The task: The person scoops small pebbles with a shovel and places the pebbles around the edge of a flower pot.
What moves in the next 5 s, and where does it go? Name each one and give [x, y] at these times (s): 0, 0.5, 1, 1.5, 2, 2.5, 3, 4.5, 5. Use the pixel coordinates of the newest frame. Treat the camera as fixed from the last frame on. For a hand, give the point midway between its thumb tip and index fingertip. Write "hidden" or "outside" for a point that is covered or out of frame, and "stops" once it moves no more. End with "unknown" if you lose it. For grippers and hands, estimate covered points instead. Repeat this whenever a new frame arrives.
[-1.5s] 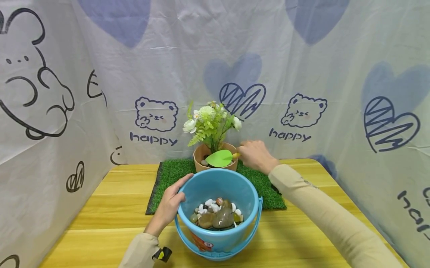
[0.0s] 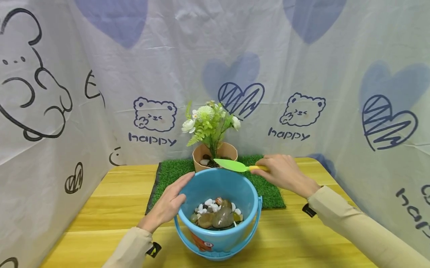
green shovel with yellow handle: [239, 167] [236, 179] [234, 186] [238, 194] [239, 205] [239, 211] [235, 206] [223, 190] [219, 187]
medium brown pebble: hidden hidden hidden [226, 204] [226, 204] [227, 205] [222, 202] [209, 188] [204, 185]
small pinkish-tan pebble: [219, 201] [219, 201] [219, 201] [219, 201] [219, 201] [219, 201] hidden [200, 189] [194, 186]
large rounded gray-brown pebble: [222, 217] [222, 217] [222, 217] [222, 217] [222, 217] [211, 219] [223, 212] stops
right hand: [249, 169] [247, 179] [243, 183] [248, 187] [246, 195] [245, 201] [240, 195] [233, 188] [230, 182]

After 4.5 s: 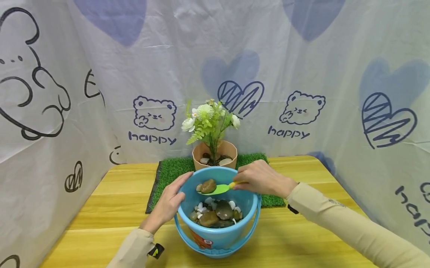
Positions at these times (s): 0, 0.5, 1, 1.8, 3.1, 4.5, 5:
green shovel with yellow handle: [222, 188] [219, 185] [219, 184] [230, 172] [235, 155] [226, 153] [220, 155]
medium brown pebble: [208, 186] [204, 183] [203, 181] [216, 169] [225, 154] hidden hidden
small pinkish-tan pebble: [200, 188] [194, 185] [193, 181] [205, 168] [213, 154] hidden hidden
right hand: [233, 186] [230, 181] [231, 180] [241, 170] [241, 152] [232, 148] [228, 149]

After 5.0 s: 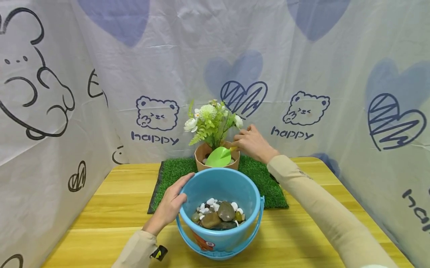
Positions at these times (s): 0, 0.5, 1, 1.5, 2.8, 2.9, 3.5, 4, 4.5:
green shovel with yellow handle: [223, 156] [227, 155] [227, 152] [231, 154] [236, 195] [236, 201] [237, 210] [236, 213] [231, 214]
large rounded gray-brown pebble: [226, 212] [226, 212] [226, 212] [226, 212] [226, 212] [226, 212] [227, 204] [227, 205] [221, 204]
right hand: [230, 150] [235, 149] [238, 149] [242, 154] [247, 187] [248, 191] [246, 197] [246, 204] [245, 207]

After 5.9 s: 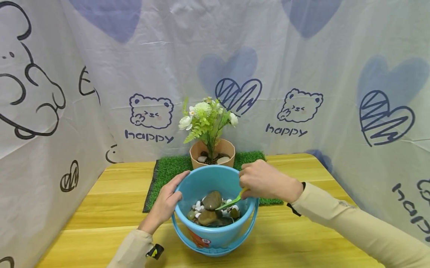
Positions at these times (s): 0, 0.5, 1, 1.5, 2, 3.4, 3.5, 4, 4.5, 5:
green shovel with yellow handle: [232, 203] [227, 202] [222, 197] [220, 194] [219, 189] [222, 174] [224, 171] [226, 154] [220, 154] [217, 157]
large rounded gray-brown pebble: [212, 200] [210, 200] [208, 195] [208, 194] [204, 191] [203, 174] [206, 170] [210, 151] [207, 152] [204, 156]
right hand: [244, 193] [237, 194] [233, 191] [229, 187] [227, 182] [234, 170] [236, 168] [235, 154] [229, 154] [224, 158]

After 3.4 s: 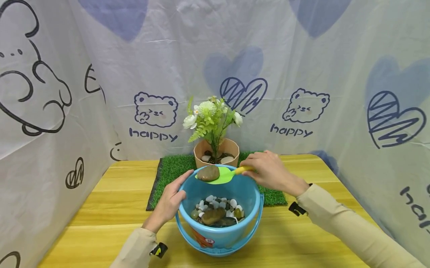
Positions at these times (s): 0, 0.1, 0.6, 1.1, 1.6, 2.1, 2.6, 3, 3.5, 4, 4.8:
green shovel with yellow handle: [226, 174] [229, 171] [230, 154] [224, 154] [221, 157] [226, 156] [230, 155] [231, 152] [234, 163] [235, 172] [234, 220]
large rounded gray-brown pebble: [208, 173] [210, 170] [214, 150] [211, 152] [208, 156] stops
right hand: [238, 170] [240, 168] [240, 153] [233, 154] [228, 158] [235, 153] [240, 153] [239, 153] [243, 161] [245, 171] [242, 206]

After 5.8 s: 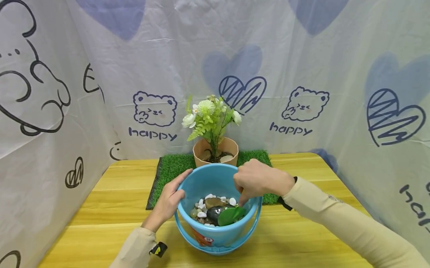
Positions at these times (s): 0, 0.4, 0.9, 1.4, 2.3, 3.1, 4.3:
green shovel with yellow handle: [234, 214] [229, 192] [230, 201] [231, 197] [230, 197] [227, 191] [222, 183]
flat oblong golden-brown pebble: [215, 203] [215, 203] [212, 204] [217, 196] [222, 192] [219, 187] [206, 179]
right hand: [241, 199] [241, 185] [239, 188] [238, 187] [236, 187] [236, 188] [232, 180]

